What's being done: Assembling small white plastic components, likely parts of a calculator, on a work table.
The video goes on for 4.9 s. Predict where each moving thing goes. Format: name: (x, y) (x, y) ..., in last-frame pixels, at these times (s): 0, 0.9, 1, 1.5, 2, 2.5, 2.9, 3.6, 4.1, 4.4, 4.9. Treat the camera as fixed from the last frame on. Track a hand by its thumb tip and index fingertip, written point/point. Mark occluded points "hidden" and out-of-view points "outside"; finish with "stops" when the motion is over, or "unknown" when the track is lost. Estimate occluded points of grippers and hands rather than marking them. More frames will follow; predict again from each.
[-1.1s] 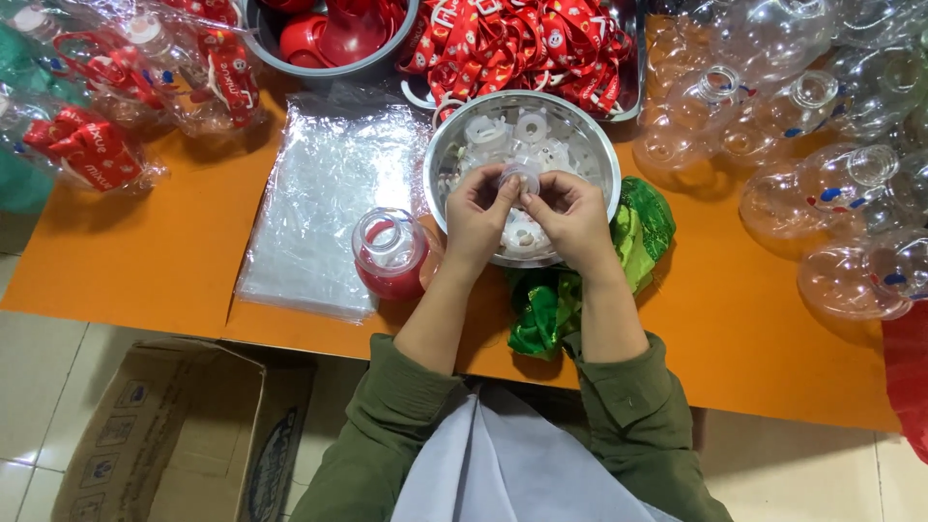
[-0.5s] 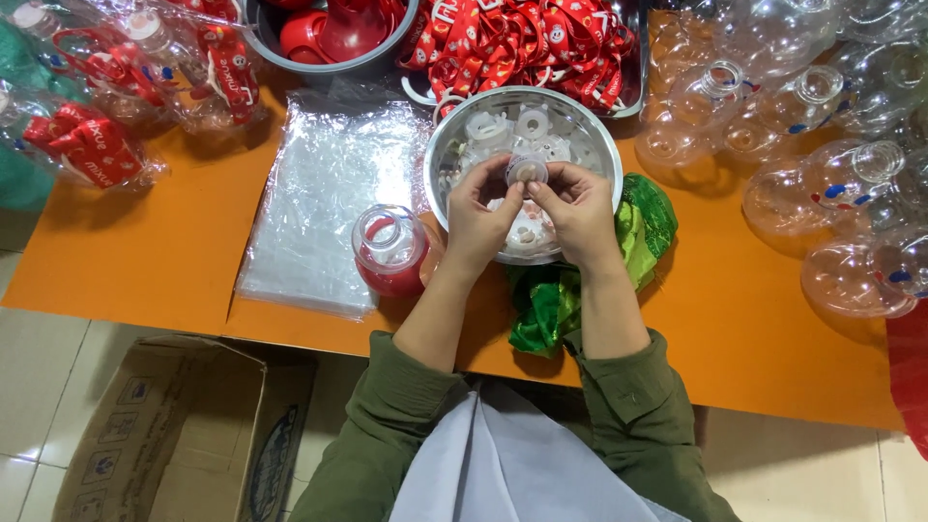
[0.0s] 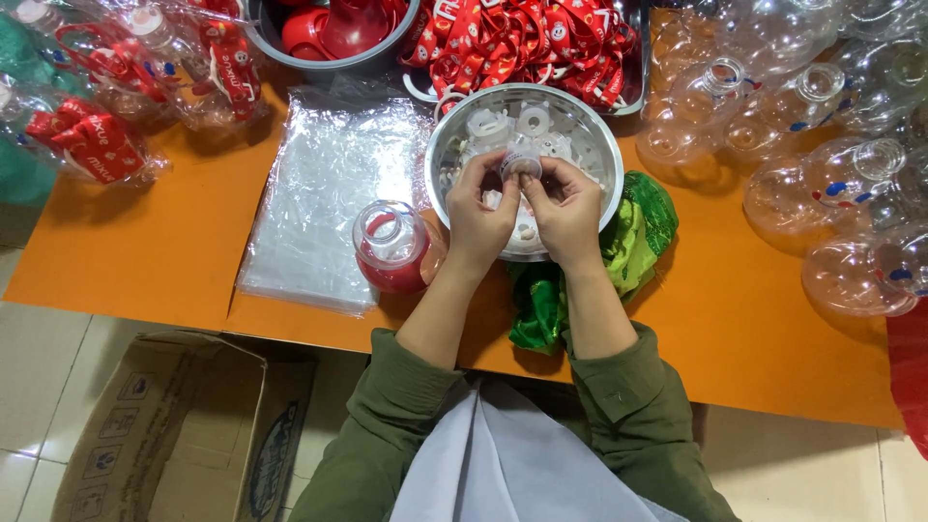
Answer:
translucent round plastic cap: (521, 167) (546, 260) (541, 217) (516, 172) (489, 176) (484, 177) (488, 178) (515, 182) (518, 189) stops
left hand: (513, 175)/(506, 152) (532, 253)/(521, 242) (531, 228)/(519, 205) (527, 179)/(506, 161) (511, 177)/(491, 162) (502, 178)/(484, 163) (504, 185)/(487, 164) (517, 198)/(503, 171) (524, 207)/(510, 177) stops
right hand: (522, 171)/(521, 162) (543, 249)/(561, 238) (540, 219)/(573, 199) (527, 182)/(526, 169) (532, 218)/(531, 223) (521, 240)/(528, 233) (537, 191)/(546, 183) (530, 190)/(541, 183) (526, 185)/(526, 190) (520, 186)/(537, 183) (518, 192)/(524, 173)

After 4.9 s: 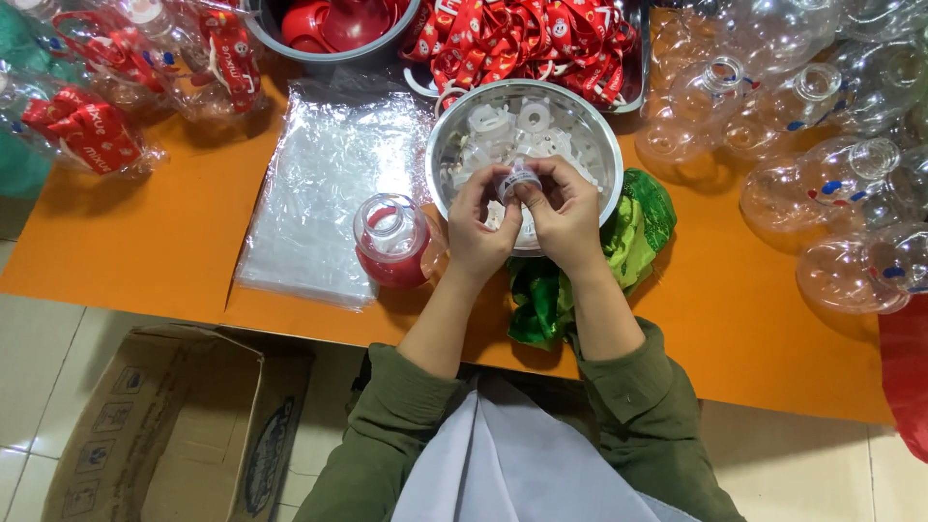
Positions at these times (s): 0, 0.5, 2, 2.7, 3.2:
right hand: (515, 183)/(522, 164) (530, 181)/(525, 168) (528, 184)/(527, 165) (528, 179)/(529, 162) (538, 188)/(530, 172)

